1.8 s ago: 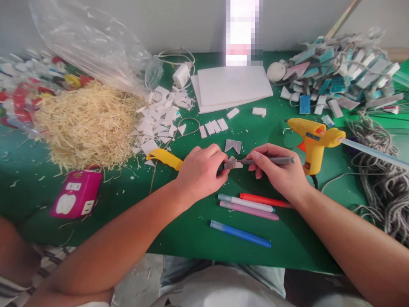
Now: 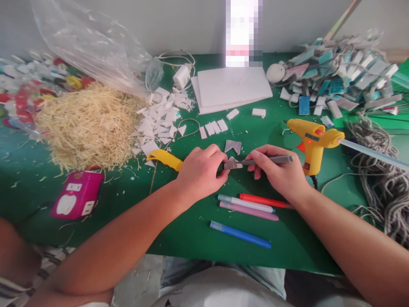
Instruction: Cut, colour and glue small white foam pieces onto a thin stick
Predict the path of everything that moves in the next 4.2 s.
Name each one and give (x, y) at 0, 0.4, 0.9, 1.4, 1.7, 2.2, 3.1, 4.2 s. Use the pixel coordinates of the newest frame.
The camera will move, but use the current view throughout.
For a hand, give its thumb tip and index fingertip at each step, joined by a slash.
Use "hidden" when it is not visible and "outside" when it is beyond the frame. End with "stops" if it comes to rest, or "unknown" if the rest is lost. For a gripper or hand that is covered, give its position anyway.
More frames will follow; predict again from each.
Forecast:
right hand: (245, 151)/(248, 163) (246, 152)/(248, 163) (248, 151)/(249, 162) (249, 152)/(250, 164) (251, 151)/(251, 164) (251, 152)/(251, 165) stops

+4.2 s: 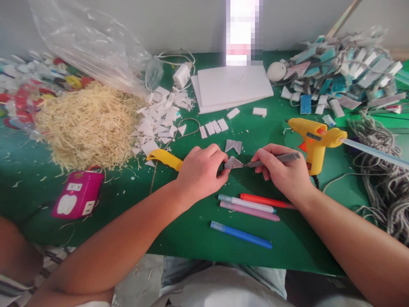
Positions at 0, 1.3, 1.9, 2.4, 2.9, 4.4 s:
left hand: (223, 165)/(224, 163) (223, 165)/(224, 163) (222, 165)/(223, 164) (221, 164)/(225, 162) (230, 170)/(224, 162) (229, 169)/(224, 161)
right hand: (255, 151)/(253, 164) (256, 151)/(254, 164) (246, 154)/(246, 163) (249, 149)/(249, 159) (249, 148)/(250, 160) (248, 152)/(248, 163)

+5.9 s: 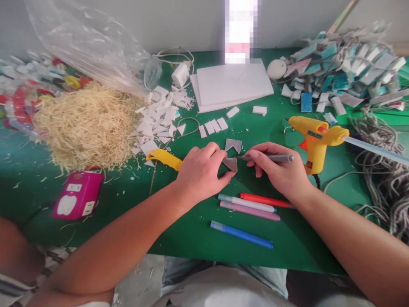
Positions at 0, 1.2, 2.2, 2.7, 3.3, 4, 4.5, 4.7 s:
grey marker pen: (266, 158) (268, 157) (273, 165) (270, 164) (265, 166) (252, 179) stops
left hand: (229, 168)/(224, 161) (206, 152)/(207, 149) (221, 162)/(226, 163) (241, 167)/(238, 163) (244, 170)/(239, 166) (214, 179)/(215, 190) (226, 170)/(214, 181) (223, 165)/(237, 164)
right hand: (248, 149)/(248, 157) (250, 147)/(249, 156) (257, 156)/(251, 162) (259, 168)/(252, 166) (284, 160)/(254, 160) (305, 125)/(264, 144) (285, 136)/(257, 148) (267, 143)/(254, 149)

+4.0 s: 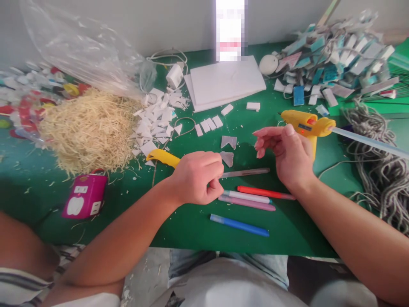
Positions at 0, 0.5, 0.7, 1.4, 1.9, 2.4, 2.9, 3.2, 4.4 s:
left hand: (210, 174)/(212, 184) (221, 165)/(210, 176) (218, 161)/(232, 159) (226, 166)/(213, 164) (234, 176)/(224, 177) (244, 187)/(236, 188) (246, 187)/(238, 187) (246, 183)/(237, 186) (241, 180)/(235, 181)
right hand: (289, 118)/(255, 138) (271, 130)/(249, 143) (256, 137)/(247, 144) (249, 150)/(247, 153) (246, 154)/(250, 161) (245, 154)/(248, 161) (245, 154)/(247, 160) (246, 153)/(245, 159) (249, 159)/(239, 162)

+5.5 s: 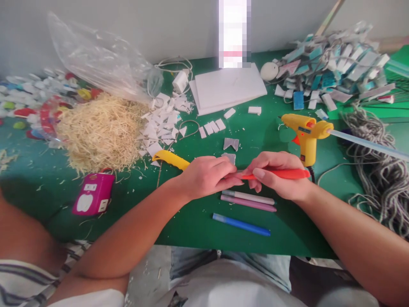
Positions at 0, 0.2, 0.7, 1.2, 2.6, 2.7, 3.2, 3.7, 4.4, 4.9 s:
red marker pen: (275, 174) (315, 161) (268, 144) (265, 144) (254, 144) (253, 144) (253, 145) (251, 145) (254, 151) (254, 151)
notched grey-coloured foam piece: (231, 143) (231, 143) (231, 143) (231, 143) (224, 150) stops
left hand: (245, 183)/(230, 178) (228, 166)/(218, 165) (207, 142)/(211, 147) (221, 150)/(226, 139) (215, 157)/(216, 148) stops
right hand: (246, 172)/(244, 180) (302, 138)/(288, 163) (248, 139)/(248, 138) (249, 135)/(244, 141) (239, 140)/(242, 146) (239, 139)/(241, 146) (238, 140)/(240, 147) (238, 141)/(239, 147) (239, 146)/(243, 154) (240, 146)/(242, 154)

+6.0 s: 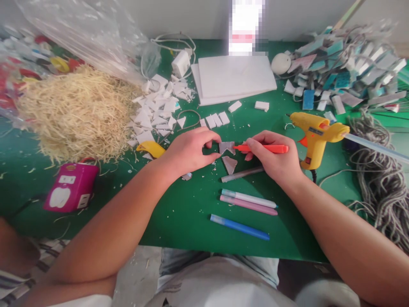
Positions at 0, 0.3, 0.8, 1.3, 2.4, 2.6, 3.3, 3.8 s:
red marker pen: (261, 148) (263, 146) (257, 146) (256, 147) (254, 147) stops
right hand: (246, 141)/(246, 149) (247, 138)/(247, 147) (244, 140)/(242, 144) (243, 141)/(241, 145) (240, 142)/(239, 145) (241, 142)/(239, 145) (242, 143)/(239, 147) (238, 144)/(234, 145)

